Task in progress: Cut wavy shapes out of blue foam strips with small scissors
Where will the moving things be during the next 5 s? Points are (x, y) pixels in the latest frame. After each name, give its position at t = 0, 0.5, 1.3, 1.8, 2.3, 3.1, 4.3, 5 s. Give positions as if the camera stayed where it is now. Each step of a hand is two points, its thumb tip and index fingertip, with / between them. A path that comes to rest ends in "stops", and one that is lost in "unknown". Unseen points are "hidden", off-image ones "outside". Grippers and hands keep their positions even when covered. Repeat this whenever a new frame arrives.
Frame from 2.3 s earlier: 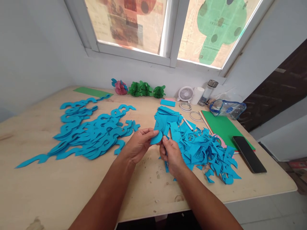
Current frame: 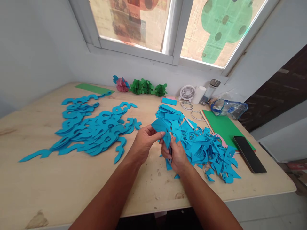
blue foam strip: (163, 130) (163, 131) (164, 130) (163, 130) (162, 131) (162, 136) (160, 137) (159, 137)
right hand: (170, 133)/(162, 144) (169, 133)/(162, 144) (170, 133)/(162, 144) (168, 133)/(160, 145) (169, 134)/(162, 145) (166, 134)/(166, 146) (164, 135)/(165, 147) (163, 135)/(164, 146)

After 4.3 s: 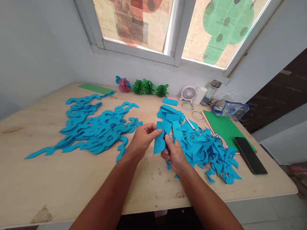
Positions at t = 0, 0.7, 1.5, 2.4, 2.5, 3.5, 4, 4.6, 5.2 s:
right hand: (165, 134)/(166, 146) (165, 135)/(165, 146) (164, 135)/(163, 137) (164, 135)/(163, 141) (165, 135)/(163, 140) (164, 136)/(164, 142) stops

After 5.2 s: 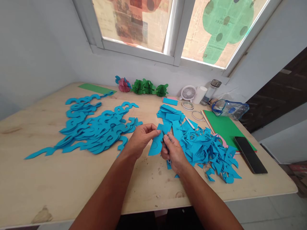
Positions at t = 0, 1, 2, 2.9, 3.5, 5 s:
blue foam strip: (158, 139) (160, 139) (165, 141) (165, 141) stops
small scissors: (166, 142) (170, 137) stops
left hand: (161, 131)/(159, 135) (164, 133)/(159, 136) (168, 133)/(160, 141) (167, 133)/(162, 137) stops
right hand: (164, 135)/(165, 142) (165, 134)/(163, 137) (168, 132)/(165, 131) (167, 132)/(165, 135) (167, 132)/(165, 133) (165, 134)/(164, 137)

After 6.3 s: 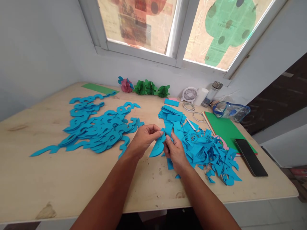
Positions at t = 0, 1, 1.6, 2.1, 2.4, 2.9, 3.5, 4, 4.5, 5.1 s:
blue foam strip: (160, 142) (158, 143) (158, 145) (156, 146) (155, 147) (154, 148) (154, 149) (159, 143) (161, 140) (164, 138)
small scissors: (170, 139) (169, 138) (169, 139) (170, 141) (170, 141) (171, 141) (171, 141) (181, 141) (188, 138) (175, 136)
left hand: (166, 132)/(161, 137) (165, 132)/(161, 136) (165, 133)/(160, 137) (165, 135)/(160, 139) (163, 136)/(159, 139) (164, 137)/(159, 140) (163, 138)/(159, 140) (165, 132)/(161, 134) (163, 128)/(160, 131) (166, 130)/(163, 132)
right hand: (165, 135)/(163, 136) (165, 136)/(161, 136) (164, 136)/(160, 137) (163, 137)/(161, 138) (163, 138)/(161, 141) (163, 137)/(163, 143) (162, 138)/(163, 144) (184, 129)/(183, 131) (189, 128)/(187, 129) (166, 137)/(168, 141)

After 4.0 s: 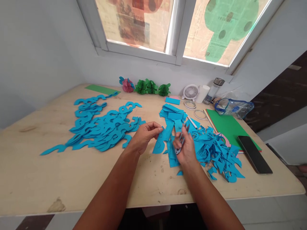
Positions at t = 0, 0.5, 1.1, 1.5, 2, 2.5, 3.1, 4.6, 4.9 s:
blue foam strip: (160, 141) (162, 137) (164, 136) (167, 138) (167, 140) (167, 140) (166, 137) (157, 123) (157, 123)
small scissors: (181, 139) (189, 136) (176, 134) (175, 129) (175, 130) (175, 130) (174, 131) (173, 136) (173, 137)
right hand: (184, 127)/(183, 128) (189, 125)/(187, 127) (167, 135)/(169, 139) (172, 129)/(171, 139) (171, 131)/(171, 142) (171, 131)/(172, 142) (165, 134)/(168, 137) (173, 128)/(167, 135) (170, 129)/(165, 137)

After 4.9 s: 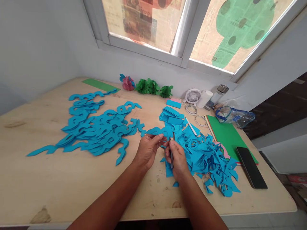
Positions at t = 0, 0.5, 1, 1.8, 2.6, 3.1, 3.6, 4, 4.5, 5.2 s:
blue foam strip: (157, 132) (160, 134) (160, 135) (160, 135) (161, 135) (161, 134) (162, 133) (163, 133) stops
left hand: (166, 135)/(162, 137) (169, 138)/(167, 140) (169, 139)/(167, 142) (170, 139)/(167, 144) (169, 139)/(165, 144) (168, 139)/(164, 139) (166, 138)/(159, 141) stops

